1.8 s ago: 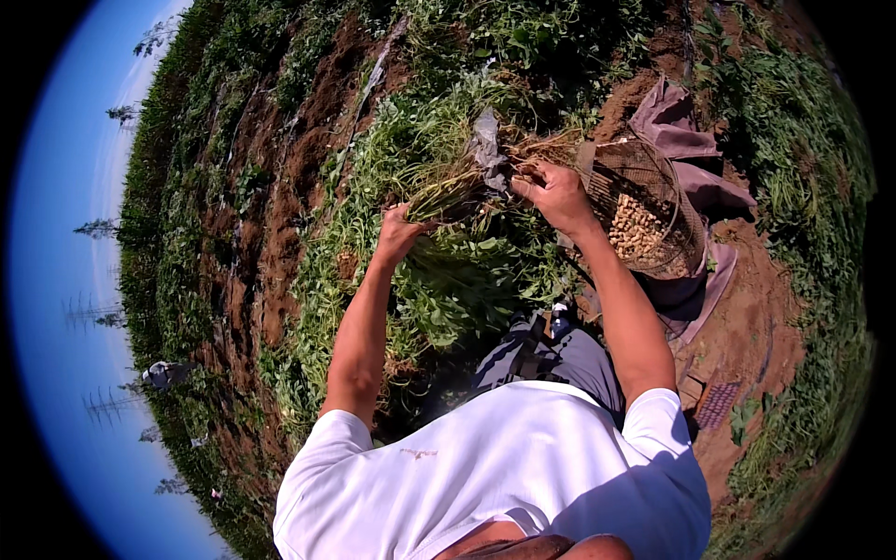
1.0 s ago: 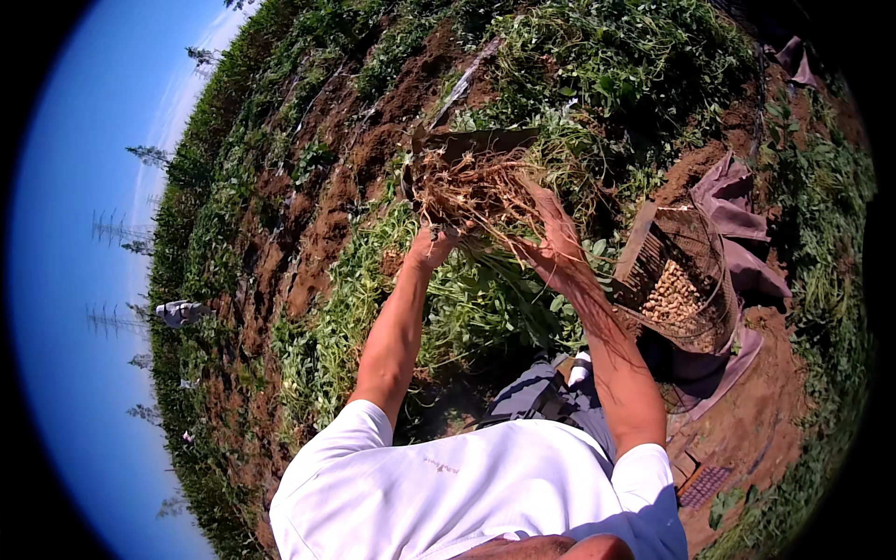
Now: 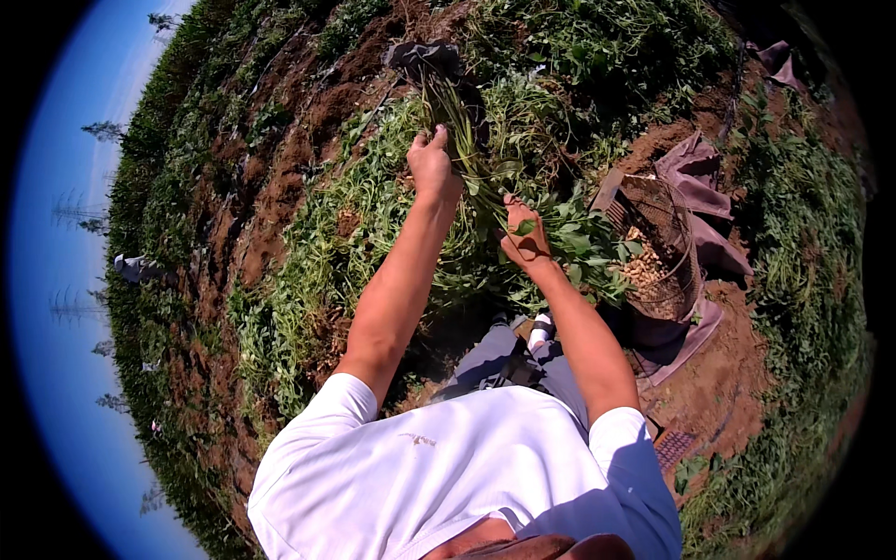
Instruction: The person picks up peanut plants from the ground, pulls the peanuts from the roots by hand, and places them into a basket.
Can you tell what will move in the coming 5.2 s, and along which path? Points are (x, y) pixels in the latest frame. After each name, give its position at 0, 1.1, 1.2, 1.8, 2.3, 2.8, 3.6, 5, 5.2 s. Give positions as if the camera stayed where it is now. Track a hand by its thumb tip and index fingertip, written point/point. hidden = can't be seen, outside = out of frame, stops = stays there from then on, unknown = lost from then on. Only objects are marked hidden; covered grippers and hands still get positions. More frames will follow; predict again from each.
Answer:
leafy peanut plant bunch: hidden (454, 226) (454, 226) (454, 226) (450, 207) (417, 220) (438, 256) (470, 263) (474, 261)
left hand: (444, 122)/(446, 122) (383, 348)/(377, 345) (372, 387)/(364, 389) (469, 228)/(450, 217) (462, 216)/(456, 213) (426, 237)/(419, 236) (426, 261)/(431, 249) (457, 234)/(452, 228) (456, 230)/(453, 226)
right hand: (506, 228)/(507, 196) (791, 382)/(793, 376) (760, 423)/(761, 420) (590, 375)/(594, 365) (553, 454)/(549, 453) (430, 238)/(444, 233) (469, 265)/(484, 251) (510, 261)/(514, 263) (512, 262)/(523, 263)

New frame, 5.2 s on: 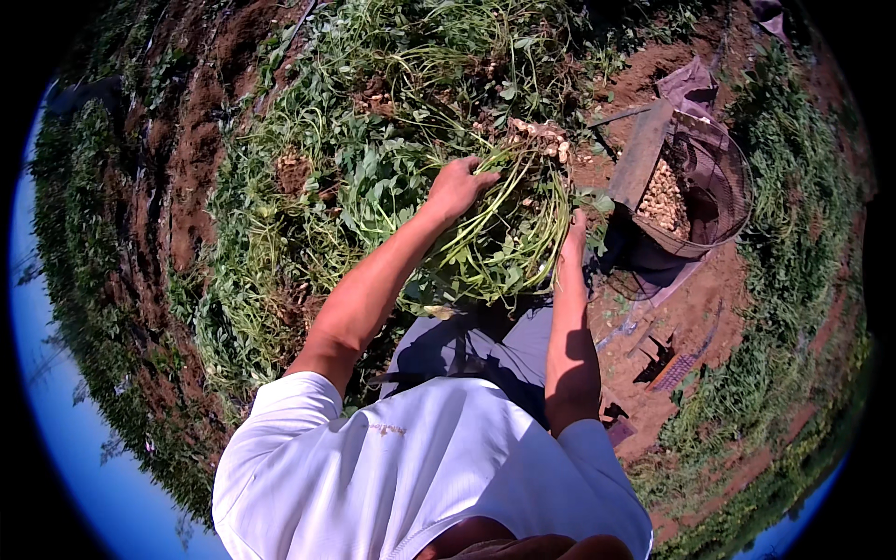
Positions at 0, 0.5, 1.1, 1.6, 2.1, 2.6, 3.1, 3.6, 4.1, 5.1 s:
leafy peanut plant bunch: (507, 213) (517, 195) (523, 220) (566, 236) (520, 229) (504, 222) (465, 176) (455, 179) (510, 212) (471, 207)
left hand: (496, 178)/(478, 168) (517, 188)/(500, 169) (513, 173)/(519, 143) (577, 222)/(574, 204) (536, 243)/(524, 187) (505, 220)/(520, 193) (443, 168)/(455, 143) (444, 178)/(436, 146) (498, 225)/(510, 172) (461, 213)/(463, 172)
right hand: (558, 211)/(565, 208) (545, 209)/(543, 206) (584, 222)/(575, 224) (623, 248)/(610, 250) (562, 215)/(557, 210) (557, 213)/(546, 202) (593, 213)/(602, 199) (654, 225)/(645, 213) (563, 223)/(566, 212) (605, 192)/(593, 194)

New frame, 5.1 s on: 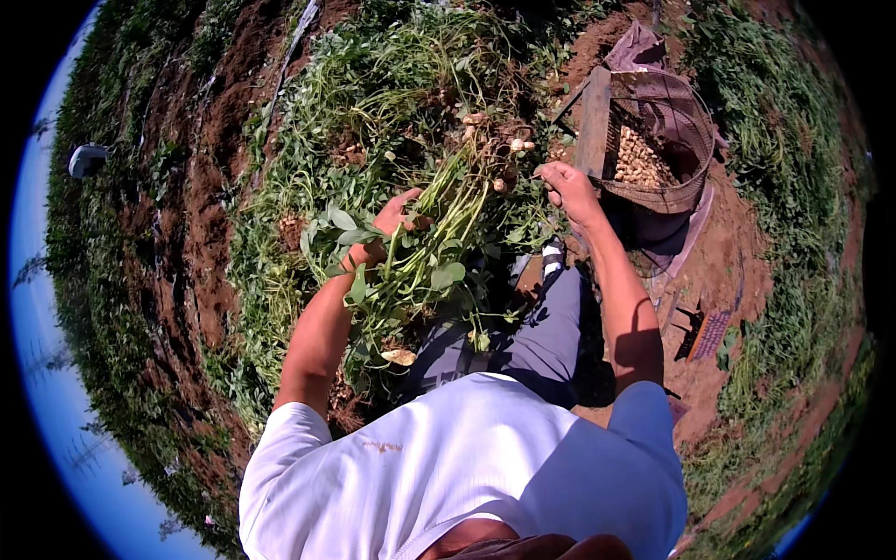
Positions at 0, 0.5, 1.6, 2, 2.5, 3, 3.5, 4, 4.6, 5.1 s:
leafy peanut plant bunch: (441, 217) (427, 224) (420, 217) (432, 219) (441, 206) (433, 221) (435, 222) (424, 221) (469, 194) (497, 185)
left hand: (425, 221)/(424, 188) (445, 245)/(449, 206) (454, 242)/(460, 219) (469, 238)/(472, 223) (477, 229)/(475, 218) (469, 242)/(480, 220) (478, 239)/(479, 228) (443, 239)/(460, 217) (486, 237)/(489, 194) (500, 212)/(502, 200)
right hand: (552, 165)/(543, 171) (571, 146)/(561, 137) (597, 147)/(592, 142) (556, 181)/(555, 177) (509, 224)/(515, 218) (508, 228)/(518, 235) (506, 240)/(506, 239) (633, 160)/(636, 155) (512, 184)/(502, 180) (509, 170)/(509, 160)

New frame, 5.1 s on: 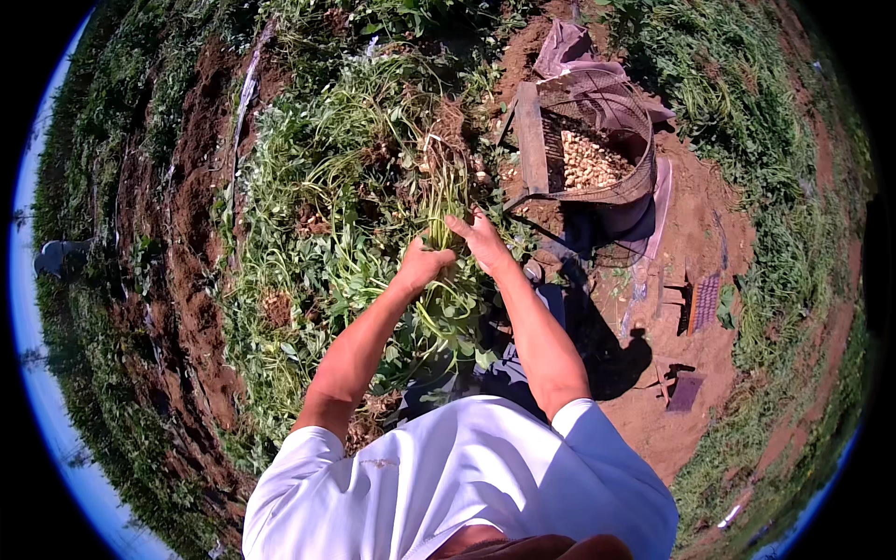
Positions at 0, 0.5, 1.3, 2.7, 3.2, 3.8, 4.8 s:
leafy peanut plant bunch: (444, 231) (376, 91) (479, 121) (470, 123) (473, 148) (499, 171) (464, 167)
left hand: (454, 256)/(453, 243) (387, 73)/(356, 54) (498, 133)/(501, 126) (465, 142)/(493, 114) (487, 167)/(490, 150) (515, 191)/(513, 167) (497, 182)/(488, 161)
right hand: (449, 217)/(450, 204) (626, 349)/(625, 345) (448, 483)/(449, 480) (552, 250)/(566, 231) (523, 174)/(520, 156) (534, 186)/(534, 174) (544, 157)/(540, 161)

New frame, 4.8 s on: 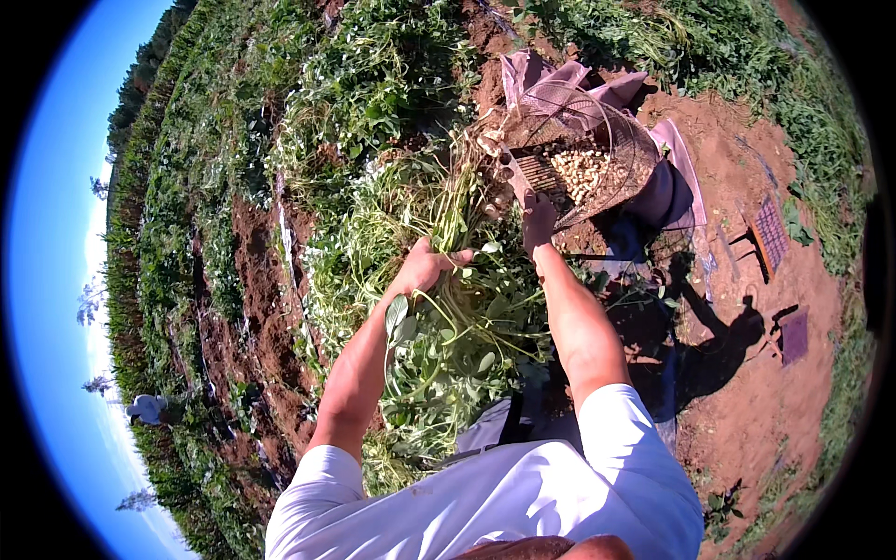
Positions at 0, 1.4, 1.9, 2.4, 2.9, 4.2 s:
leafy peanut plant bunch: (451, 245) (499, 215) (498, 227) (482, 199) (485, 199) (493, 208)
left hand: (467, 249)/(457, 233) (513, 217)/(492, 210) (526, 204)/(510, 199) (503, 202)/(495, 196) (510, 196)/(499, 193) (510, 215)/(496, 226)
right hand: (526, 197)/(526, 202) (531, 176)/(527, 177) (550, 174)/(556, 173) (527, 130)/(517, 133) (536, 143)/(529, 148) (538, 154)/(530, 155)

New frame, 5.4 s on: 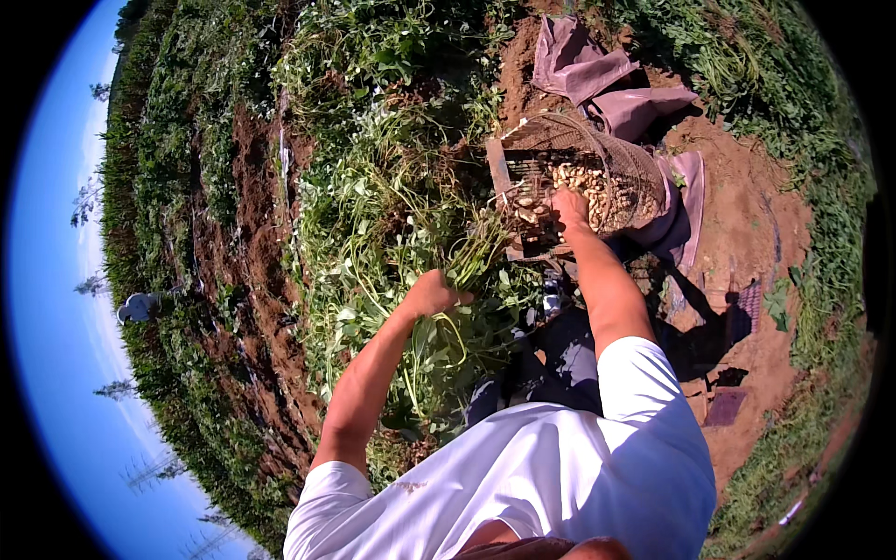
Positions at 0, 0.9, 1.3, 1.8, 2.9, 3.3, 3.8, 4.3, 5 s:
left hand: (469, 296)/(461, 289) (456, 289)/(441, 275) (457, 290)/(441, 275) (450, 297)/(441, 277) (453, 312)/(442, 298) (458, 312)/(441, 304) (457, 305)/(450, 288) (472, 298)/(453, 299) (453, 299)/(445, 282)
right hand: (549, 201)/(549, 194) (511, 215)/(516, 193) (509, 218)/(514, 198) (542, 204)/(549, 200) (513, 224)/(502, 216) (517, 229)/(504, 218) (518, 219)/(512, 220) (531, 187)/(528, 202) (526, 211)/(517, 195)

